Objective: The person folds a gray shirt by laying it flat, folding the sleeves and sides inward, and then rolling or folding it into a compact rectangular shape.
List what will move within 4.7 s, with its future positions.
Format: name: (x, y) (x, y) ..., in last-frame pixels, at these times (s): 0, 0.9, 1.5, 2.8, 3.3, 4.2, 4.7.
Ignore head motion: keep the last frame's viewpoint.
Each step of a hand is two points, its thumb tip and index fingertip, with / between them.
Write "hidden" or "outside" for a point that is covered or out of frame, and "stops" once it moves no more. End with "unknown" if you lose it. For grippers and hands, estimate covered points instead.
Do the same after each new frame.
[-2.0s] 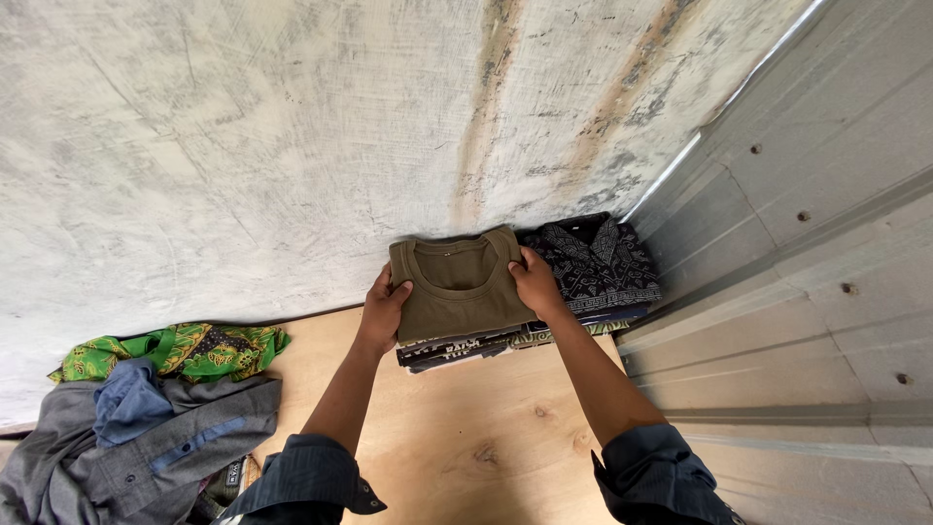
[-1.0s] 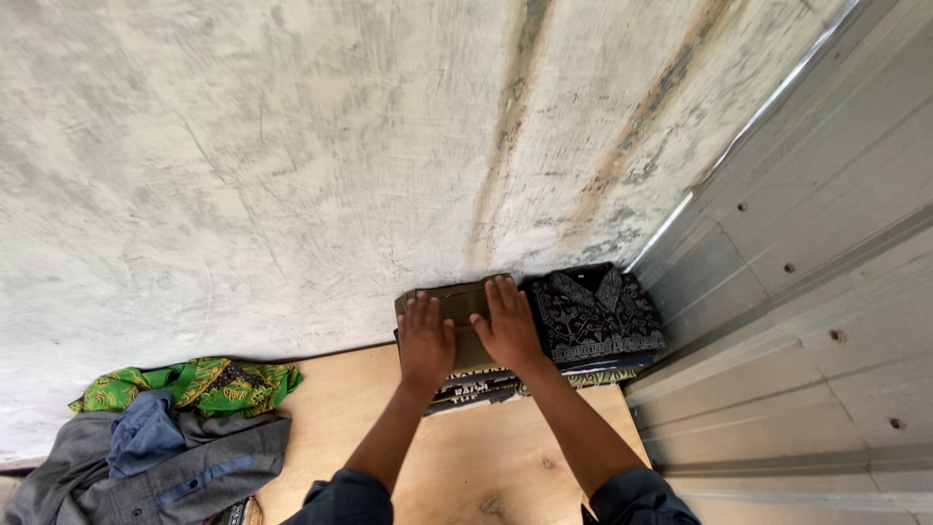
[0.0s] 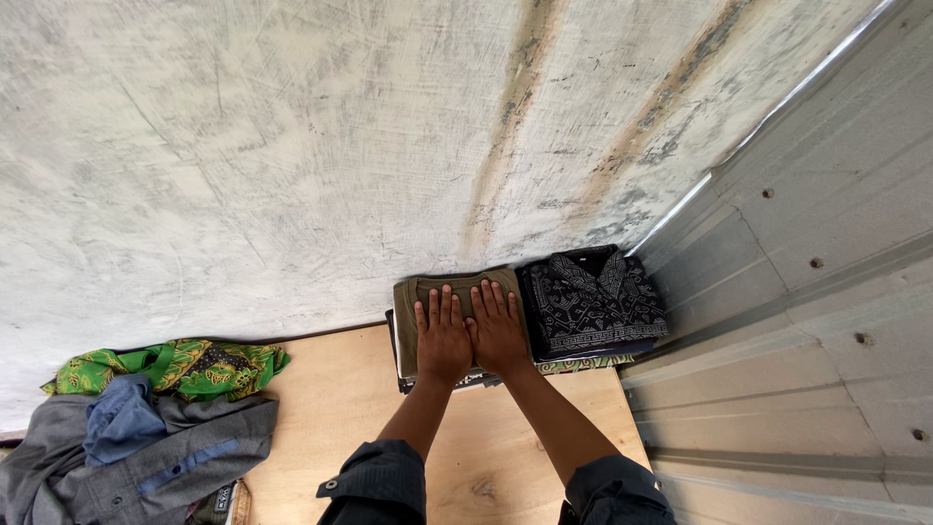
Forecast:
gray button-up shirt with blue collar: (131, 455) (131, 455) (131, 455) (266, 511) (441, 513) (428, 499) (422, 502)
left hand: (467, 321)/(452, 295) (451, 371)/(433, 330) outside outside outside/(465, 488) (340, 523)/(358, 515) outside
right hand: (470, 318)/(478, 288) (473, 340)/(487, 307) outside/(430, 524) outside/(426, 499) outside outside/(498, 519) (502, 477)/(484, 471)

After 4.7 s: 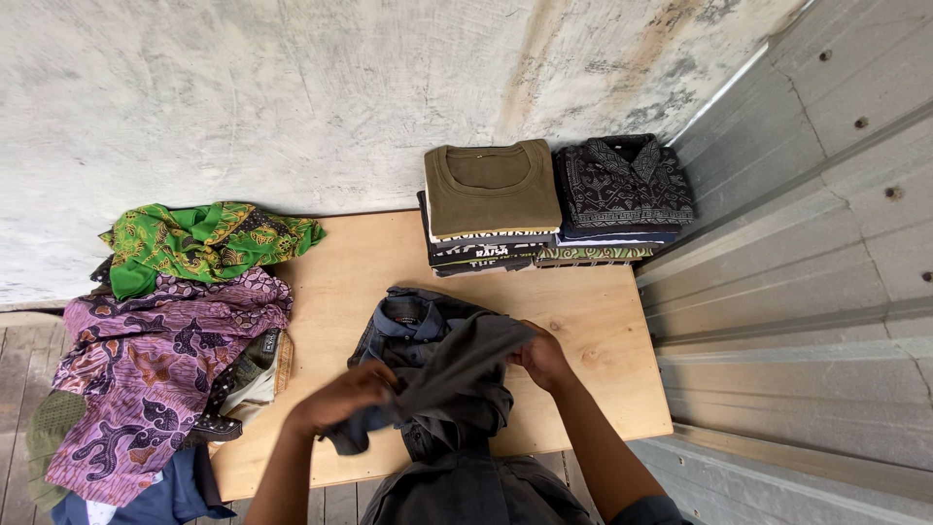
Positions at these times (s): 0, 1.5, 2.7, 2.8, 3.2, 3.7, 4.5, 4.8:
gray button-up shirt with blue collar: (437, 367) (428, 366) (408, 343) (413, 347) (407, 346) (428, 355) (408, 334) (418, 325)
left hand: (385, 398)/(392, 389) (446, 418)/(461, 401) (266, 355)/(272, 337) (298, 368)/(309, 356) (424, 412)/(385, 358) (432, 398)/(435, 386) (423, 414)/(429, 393) (405, 407)/(412, 397)
right hand: (520, 329)/(503, 325) (480, 345)/(461, 309) (573, 346)/(568, 349) (552, 358)/(553, 362) (459, 426)/(470, 429) (488, 409)/(496, 366) (459, 331)/(456, 327) (491, 369)/(489, 358)

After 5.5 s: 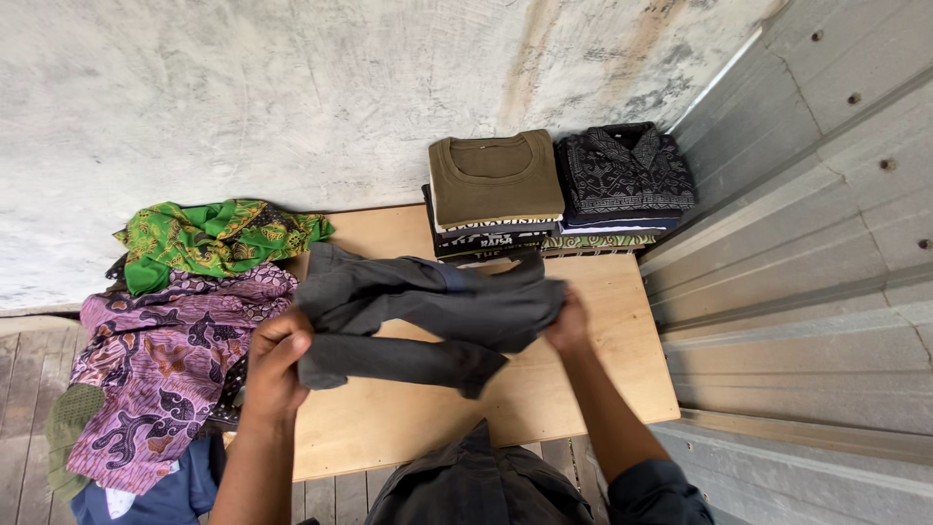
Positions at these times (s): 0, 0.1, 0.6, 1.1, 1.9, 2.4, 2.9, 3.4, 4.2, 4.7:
gray button-up shirt with blue collar: (420, 309) (423, 302) (453, 370) (454, 372) (452, 364) (450, 341) (447, 338) (444, 341) (453, 337) (427, 411)
left hand: (303, 334)/(306, 352) (289, 332)/(293, 329) (337, 439)/(331, 412) (358, 469)/(341, 428) (322, 428)/(305, 406) (312, 380)/(299, 375) (378, 410)/(312, 373) (365, 422)/(374, 408) (349, 392)/(356, 360) (340, 497)/(339, 495)
right hand: (564, 281)/(540, 274) (621, 259)/(596, 247) (588, 396)/(593, 383) (569, 461)/(557, 388) (584, 427)/(588, 403) (598, 362)/(607, 324) (562, 390)/(574, 343) (589, 370)/(587, 332) (568, 381)/(559, 354) (560, 394)/(541, 369)

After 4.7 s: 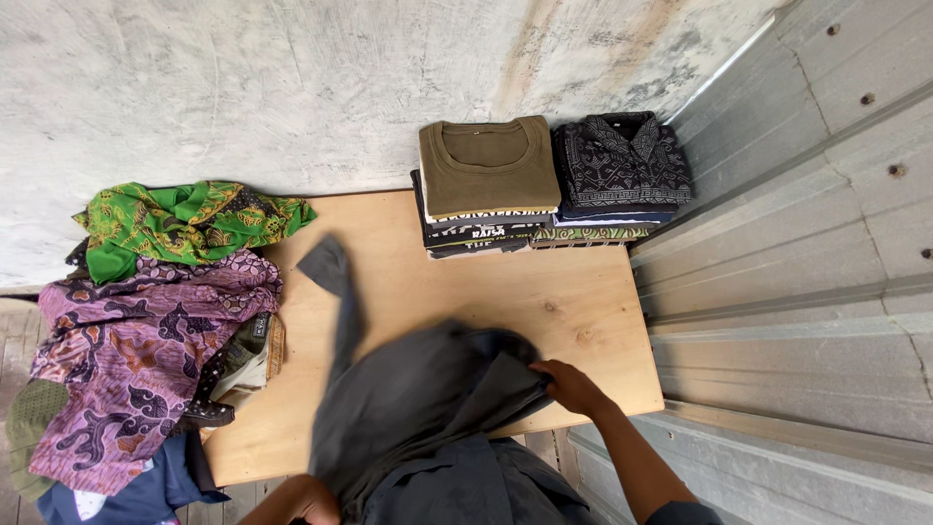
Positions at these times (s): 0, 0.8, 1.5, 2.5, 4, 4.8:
gray button-up shirt with blue collar: (415, 401) (436, 402) (435, 371) (443, 426) (440, 331) (437, 344)
left hand: (325, 486)/(324, 483) (348, 419)/(342, 404) (319, 368)/(337, 344) (299, 427)/(311, 423) (365, 258)/(336, 243) (277, 384)/(268, 378)
right hand: (551, 387)/(532, 361) (601, 360)/(590, 341) (615, 323)/(611, 328) (588, 380)/(572, 376) (532, 362)/(531, 352) (590, 366)/(587, 366)

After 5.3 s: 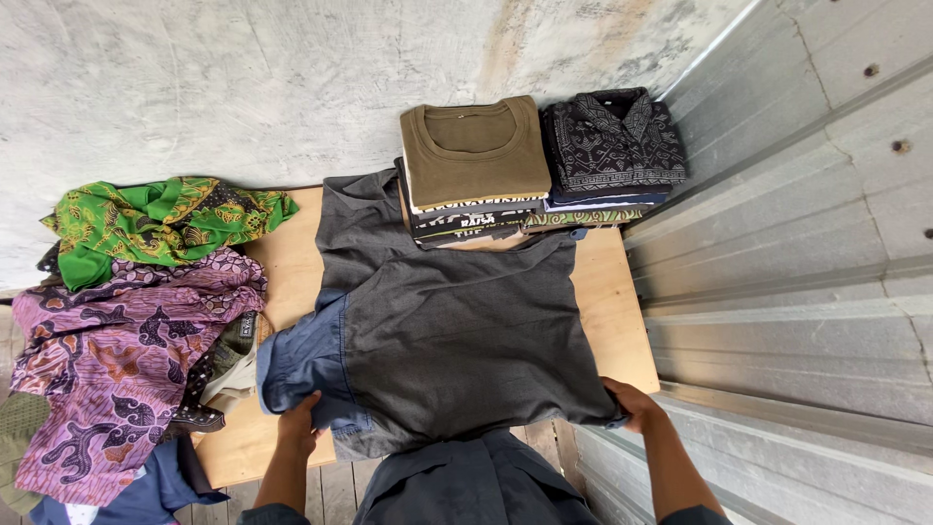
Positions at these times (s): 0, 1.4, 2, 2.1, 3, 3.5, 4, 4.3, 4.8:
left hand: (322, 384)/(317, 388) (352, 401)/(327, 356) (351, 378)/(326, 341) (351, 382)/(326, 344) (339, 277)/(298, 262) (315, 247)/(319, 248) (328, 299)/(303, 269) (281, 370)/(217, 383) (304, 398)/(308, 406)
right hand: (595, 372)/(580, 379) (551, 323)/(542, 319) (589, 315)/(616, 291) (565, 327)/(584, 295) (564, 249)/(585, 236) (557, 238)/(562, 237) (563, 269)/(594, 251) (574, 353)/(603, 363) (569, 400)/(588, 398)

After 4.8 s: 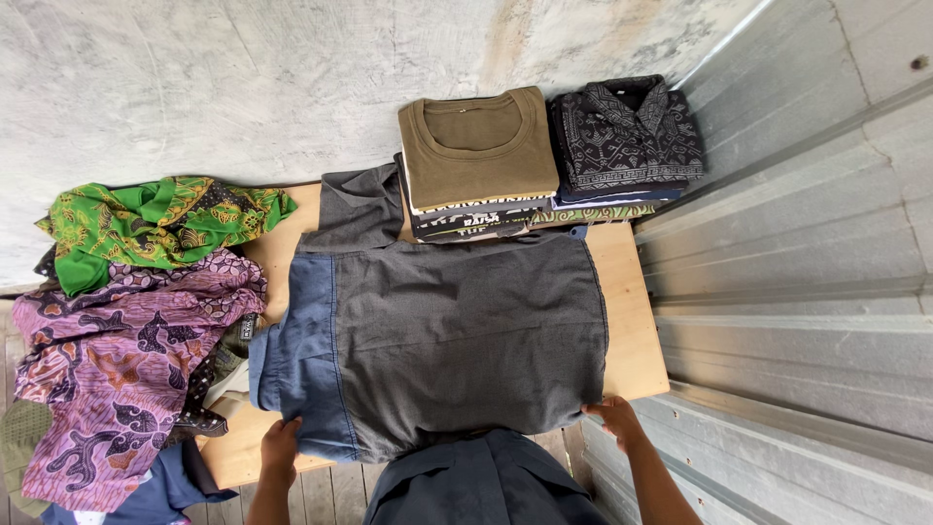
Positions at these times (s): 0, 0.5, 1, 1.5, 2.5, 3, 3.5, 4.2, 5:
left hand: (304, 402)/(308, 409) (297, 402)/(299, 419) (292, 414)/(301, 434) (291, 419)/(290, 436) (355, 373)/(345, 349) (382, 389)/(377, 363) (383, 391)/(377, 364) (368, 390)/(345, 357) (365, 389)/(340, 356)
right hand: (572, 405)/(592, 403) (582, 402)/(583, 398) (594, 433)/(591, 424) (605, 427)/(604, 421) (581, 321)/(604, 314) (546, 342)/(546, 330) (586, 317)/(593, 316) (549, 347)/(569, 324) (573, 238)/(558, 246)

